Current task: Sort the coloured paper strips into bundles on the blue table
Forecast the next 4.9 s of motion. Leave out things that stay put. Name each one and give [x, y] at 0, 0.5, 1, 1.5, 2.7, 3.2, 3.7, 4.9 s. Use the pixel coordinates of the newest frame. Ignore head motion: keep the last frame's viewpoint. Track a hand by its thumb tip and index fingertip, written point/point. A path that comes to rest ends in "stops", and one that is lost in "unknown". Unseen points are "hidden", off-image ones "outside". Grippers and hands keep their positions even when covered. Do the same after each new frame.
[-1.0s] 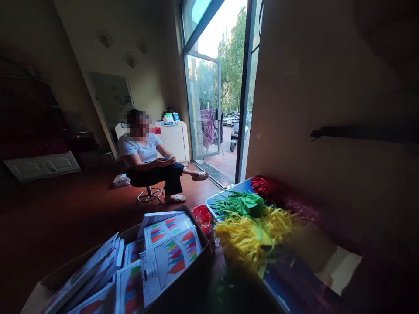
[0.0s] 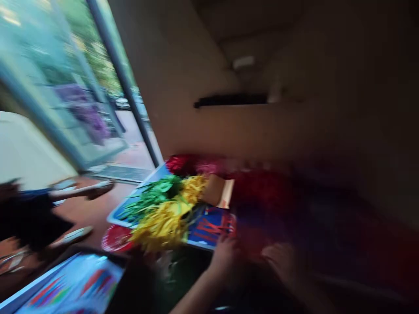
orange fringed paper sheet: [244, 242] [259, 239] [257, 242] [257, 242] [259, 232] [257, 234] [255, 231] [257, 236]
left hand: [248, 258]/[246, 253] [247, 237]/[247, 241] [244, 234]/[245, 236] [245, 230]/[244, 232] [246, 239]/[253, 239] [247, 227]/[244, 233] [248, 230]/[253, 233] [244, 233]/[252, 235]
right hand: [267, 254]/[263, 256] [271, 244]/[272, 248] [269, 238]/[271, 242] [269, 237]/[272, 241] [268, 247]/[269, 243] [266, 232]/[269, 235] [268, 235]/[268, 233] [271, 236]/[271, 236]

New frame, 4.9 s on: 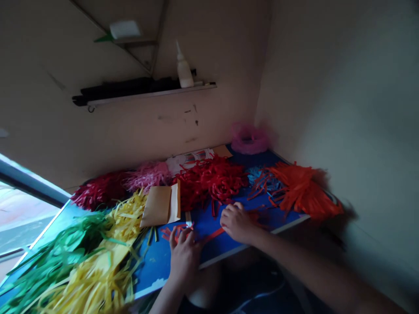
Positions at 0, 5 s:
orange fringed paper sheet: [211, 235] outside
left hand: [199, 241]/[208, 237] [221, 296]/[225, 298]
right hand: [223, 227]/[223, 227] [226, 288]/[224, 292]

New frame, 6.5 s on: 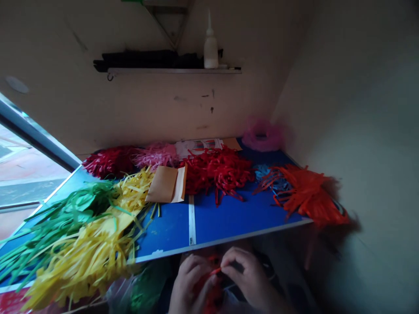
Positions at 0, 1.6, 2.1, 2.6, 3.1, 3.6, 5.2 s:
orange fringed paper sheet: [213, 281] hidden hidden [223, 289] [225, 287] [224, 288] hidden
thin white ribbon: hidden [216, 292] [254, 253] [250, 249] [227, 254] [226, 265] hidden
right hand: [223, 267]/[223, 274] [249, 280]/[246, 286] [298, 248]/[285, 245] [300, 235]/[292, 235] [231, 255]/[226, 234] [229, 262]/[223, 243] [277, 174]/[276, 174]

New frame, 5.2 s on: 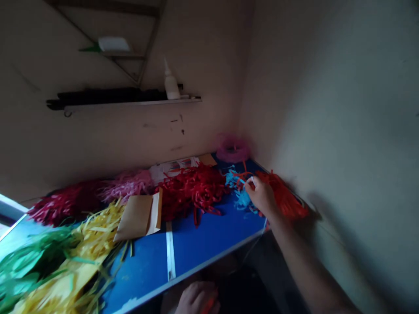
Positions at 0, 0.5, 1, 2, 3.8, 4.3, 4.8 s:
light blue paper tassel: [237, 181] [223, 195] [196, 216] outside hidden [175, 307] [175, 307]
small orange fringed paper bunch: [259, 179] [259, 179] [238, 198] [235, 198] [235, 198] [254, 175] [240, 173]
right hand: [244, 183]/[244, 183] [232, 210]/[232, 202] [256, 193]/[255, 190] [192, 284]/[195, 295] [279, 197]/[274, 192] [259, 158]/[255, 152] [195, 191]/[194, 193]

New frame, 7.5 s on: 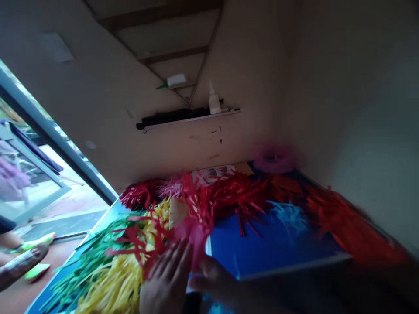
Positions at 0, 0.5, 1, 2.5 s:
red fringed paper sheet: [183, 237] [233, 247] [225, 250] [219, 231]
left hand: [178, 269]/[192, 246] [227, 271]/[237, 253] [199, 278]/[203, 252] [222, 242]/[223, 243]
right hand: [190, 279]/[184, 255] [274, 232]/[279, 221] [244, 258]/[235, 257] [245, 241]/[236, 237]

